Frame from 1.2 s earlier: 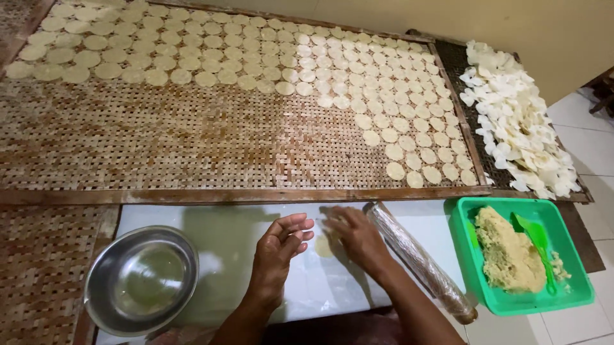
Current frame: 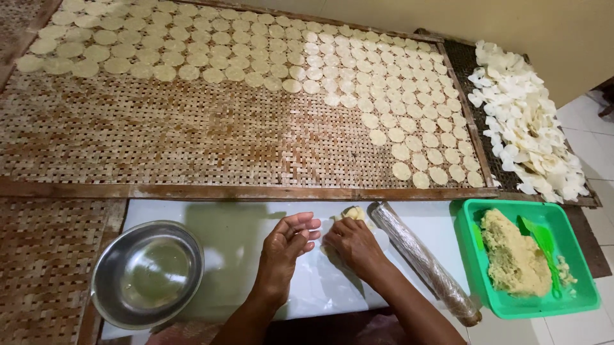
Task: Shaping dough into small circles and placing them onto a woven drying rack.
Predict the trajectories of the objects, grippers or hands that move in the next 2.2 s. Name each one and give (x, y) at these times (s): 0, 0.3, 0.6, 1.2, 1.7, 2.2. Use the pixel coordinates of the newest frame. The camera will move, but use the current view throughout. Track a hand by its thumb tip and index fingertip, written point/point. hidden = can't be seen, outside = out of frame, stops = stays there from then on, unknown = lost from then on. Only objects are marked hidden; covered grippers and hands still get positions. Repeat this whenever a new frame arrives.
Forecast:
thin round dough disc: (335, 229) (337, 225) (316, 244) (305, 219) (308, 216) (320, 220)
left hand: (307, 236)/(313, 218) (312, 241)/(306, 227) (297, 235)/(299, 225) (287, 222)/(294, 201) (286, 222)/(297, 200) (312, 235)/(313, 208)
right hand: (330, 245)/(329, 240) (341, 245)/(338, 242) (327, 254)/(323, 250) (327, 247)/(317, 230) (332, 241)/(334, 208) (334, 227)/(333, 225)

